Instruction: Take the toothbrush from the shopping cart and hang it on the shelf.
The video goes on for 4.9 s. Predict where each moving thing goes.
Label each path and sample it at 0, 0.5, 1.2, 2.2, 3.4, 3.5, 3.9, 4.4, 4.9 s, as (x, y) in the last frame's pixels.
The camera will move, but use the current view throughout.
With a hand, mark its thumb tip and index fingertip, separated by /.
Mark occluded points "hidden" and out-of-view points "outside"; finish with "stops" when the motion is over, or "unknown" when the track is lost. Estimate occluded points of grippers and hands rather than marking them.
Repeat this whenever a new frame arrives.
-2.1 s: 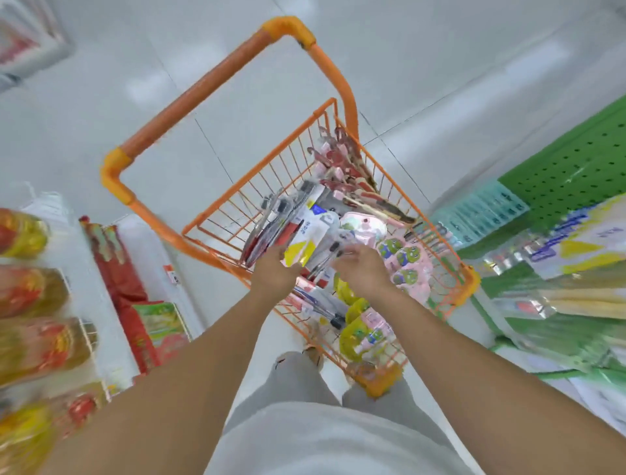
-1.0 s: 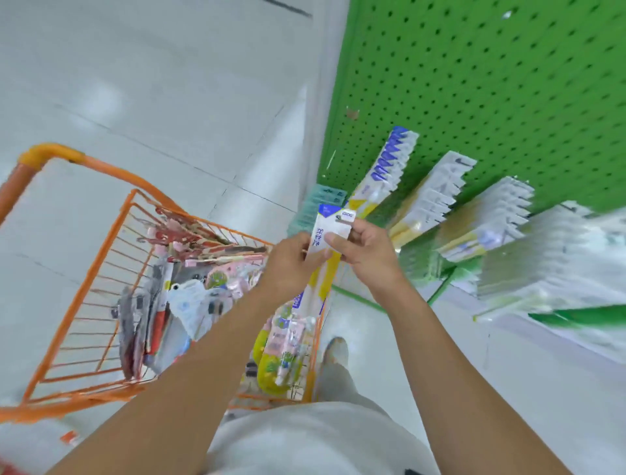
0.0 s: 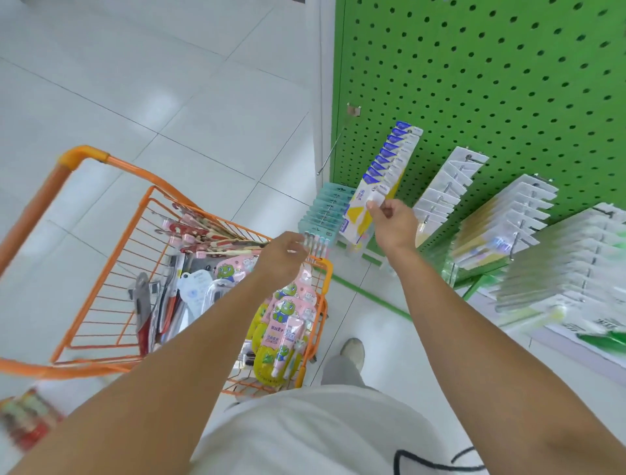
pink frog children's toothbrush pack: hidden hidden hidden (199, 290) (307, 220) (308, 213) (315, 192) (315, 198) (315, 212)
pink frog children's toothbrush pack: (279, 342) (279, 342) (251, 317) (163, 281) (282, 234) (282, 236) (292, 220) (285, 222) (289, 218)
left hand: (302, 248)/(302, 241) (237, 322)/(231, 318) (239, 309)/(222, 310) (131, 282)/(133, 277) (279, 197)/(279, 199) (277, 196)/(279, 197) (277, 176)/(281, 171) (269, 182)/(272, 183) (268, 179)/(269, 181)
right hand: (370, 201)/(375, 211) (278, 336)/(281, 303) (302, 285)/(318, 273) (214, 285)/(215, 255) (299, 188)/(300, 186) (297, 184)/(301, 183) (327, 181)/(335, 191) (327, 187)/(329, 191) (328, 193)/(329, 194)

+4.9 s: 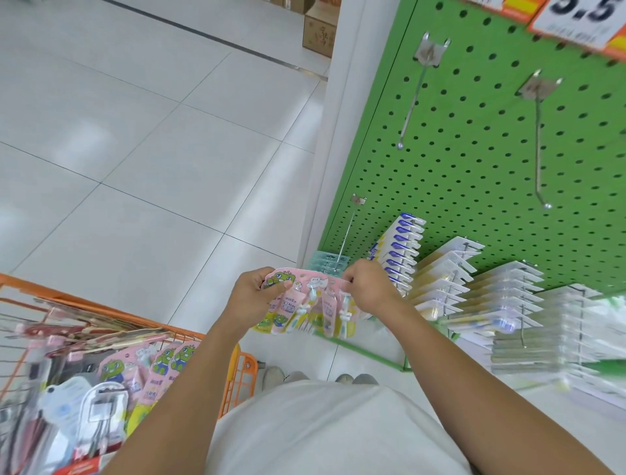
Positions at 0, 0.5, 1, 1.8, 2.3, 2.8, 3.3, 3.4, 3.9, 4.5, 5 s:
pink frog children's toothbrush pack: (335, 309) (334, 282) (349, 226) (351, 223) hidden hidden hidden hidden hidden hidden hidden
pink frog children's toothbrush pack: (291, 301) (289, 298) (311, 293) (316, 292) (343, 229) stops
pink frog children's toothbrush pack: hidden hidden hidden hidden hidden (181, 381) (165, 388) (165, 385) (145, 394) (160, 415) (329, 328)
pink frog children's toothbrush pack: hidden hidden hidden hidden hidden (166, 412) (149, 423) (146, 417) (124, 451) (95, 439) (288, 336)
left hand: (288, 283)/(289, 286) (287, 279)/(289, 278) (308, 272)/(311, 273) (319, 273)/(320, 272) (300, 264)/(294, 261) (234, 349)/(233, 350) (150, 430)/(127, 421) (159, 419)/(138, 407) (126, 441)/(131, 443) (89, 428)/(97, 420) (279, 310)/(271, 321)
right hand: (345, 287)/(353, 294) (355, 266)/(359, 277) (374, 222)/(374, 221) (345, 266)/(347, 273) (385, 216)/(375, 221) (294, 289)/(292, 283) (186, 382)/(175, 356) (186, 381)/(174, 352) (147, 376)/(141, 368) (159, 395)/(158, 398) (319, 288)/(317, 281)

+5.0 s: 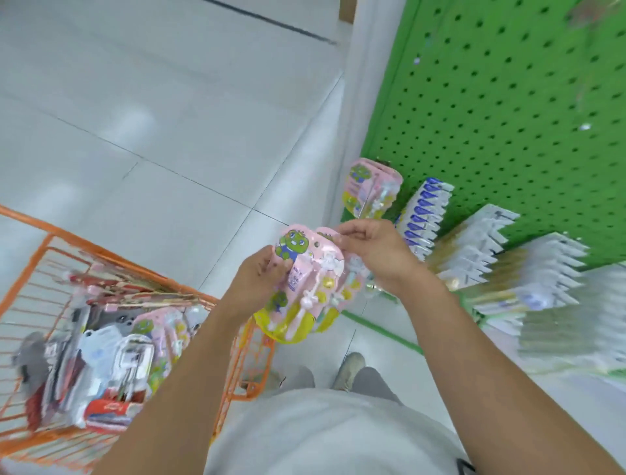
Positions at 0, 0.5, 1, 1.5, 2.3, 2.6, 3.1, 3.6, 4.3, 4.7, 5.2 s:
pink frog children's toothbrush pack: (340, 282) (345, 258) (345, 260) (349, 262) (367, 192) (367, 191) (367, 191) hidden hidden hidden hidden
pink frog children's toothbrush pack: (298, 284) (299, 264) (300, 255) (306, 256) (329, 255) (338, 253) (336, 262) (360, 212) stops
left hand: (293, 261)/(285, 273) (289, 243)/(297, 242) (285, 239)/(288, 241) (293, 238)/(299, 238) (316, 240)/(320, 239) (327, 238)/(334, 234) (324, 244)/(329, 243) (301, 244)/(301, 244) (164, 376)/(153, 380) (142, 381)/(125, 382) (133, 351)/(108, 354)
right hand: (333, 243)/(331, 236) (359, 242)/(351, 241) (357, 237)/(357, 238) (362, 238)/(353, 237) (392, 184)/(395, 179) (367, 227)/(366, 224) (359, 231)/(358, 233) (398, 197)/(384, 200) (202, 365)/(206, 350) (153, 333)/(169, 312) (172, 325)/(174, 330)

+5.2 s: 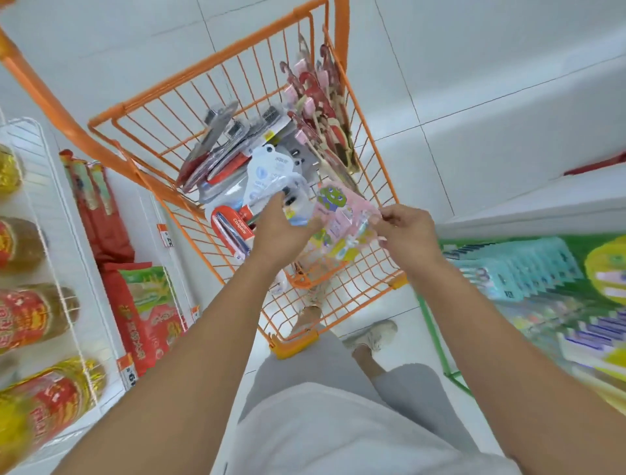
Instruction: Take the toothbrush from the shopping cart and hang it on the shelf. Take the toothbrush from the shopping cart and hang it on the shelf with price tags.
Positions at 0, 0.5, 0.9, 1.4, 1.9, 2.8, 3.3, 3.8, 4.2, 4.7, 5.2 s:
orange shopping cart: (264, 181) (264, 181) (264, 181) (264, 181) (264, 181) (264, 181) (267, 177) (295, 216) (338, 300) (380, 398) (420, 469)
pink frog children's toothbrush pack: (337, 225) (583, 316) (618, 334) (606, 312) (614, 306) outside stops
left hand: (326, 214)/(290, 190) outside/(618, 295) outside outside outside (399, 262)/(390, 254) (365, 308)/(363, 309) (369, 363)/(369, 343) (414, 470)/(419, 459) outside/(398, 463) outside
right hand: (371, 219)/(371, 226) outside outside outside outside (460, 290)/(456, 265) (398, 305)/(387, 285) (419, 364)/(402, 331) (446, 453)/(440, 423) outside outside

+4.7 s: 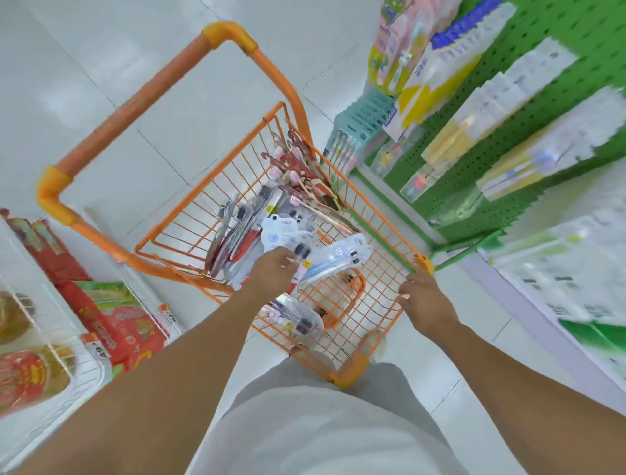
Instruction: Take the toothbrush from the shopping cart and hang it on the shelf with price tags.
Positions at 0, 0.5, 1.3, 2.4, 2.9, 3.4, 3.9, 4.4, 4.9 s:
orange shopping cart: (289, 245) (320, 245) stops
red and white Colgate toothbrush pack: (291, 315) (291, 315) (291, 315) (357, 294) (625, 184) outside outside outside outside
red and white Colgate toothbrush pack: (298, 260) (298, 260) (307, 293) (354, 253) (551, 136) outside outside outside outside
left hand: (294, 263)/(294, 259) (310, 274)/(300, 266) (313, 294)/(309, 281) (364, 242)/(366, 245) (607, 161)/(604, 108) outside outside outside outside
right hand: (400, 296)/(402, 296) (368, 273)/(371, 263) (323, 271)/(322, 268) (390, 260)/(390, 262) outside outside outside outside outside

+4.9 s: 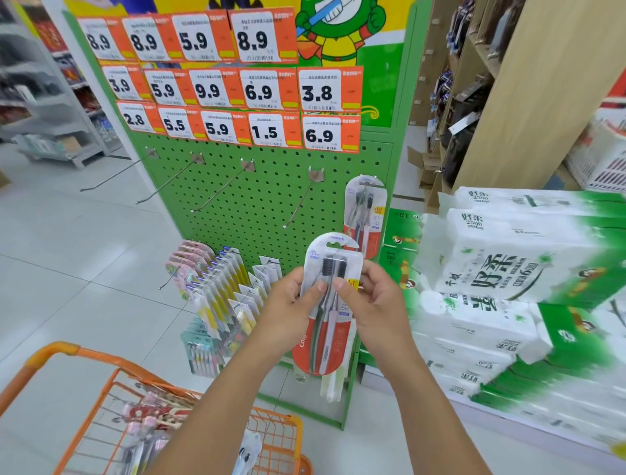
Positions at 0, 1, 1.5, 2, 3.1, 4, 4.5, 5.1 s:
red and white Colgate toothbrush pack: (327, 304) (356, 220) (356, 220) (356, 220) (356, 220) (356, 220) (356, 220) hidden
red and white Colgate toothbrush pack: outside outside outside outside outside (303, 323) (337, 296) (357, 226)
red and white Colgate toothbrush pack: outside outside outside outside outside (250, 330) (289, 310) (316, 300)
left hand: (323, 278)/(332, 272) (252, 360)/(249, 358) outside outside outside (289, 316)/(252, 308) (304, 296)/(293, 280) (321, 278)/(321, 270)
right hand: (336, 283)/(339, 262) (346, 296)/(355, 299) outside outside (153, 461)/(150, 474) (327, 305)/(321, 287) (357, 278)/(354, 261) (380, 237)/(382, 246)

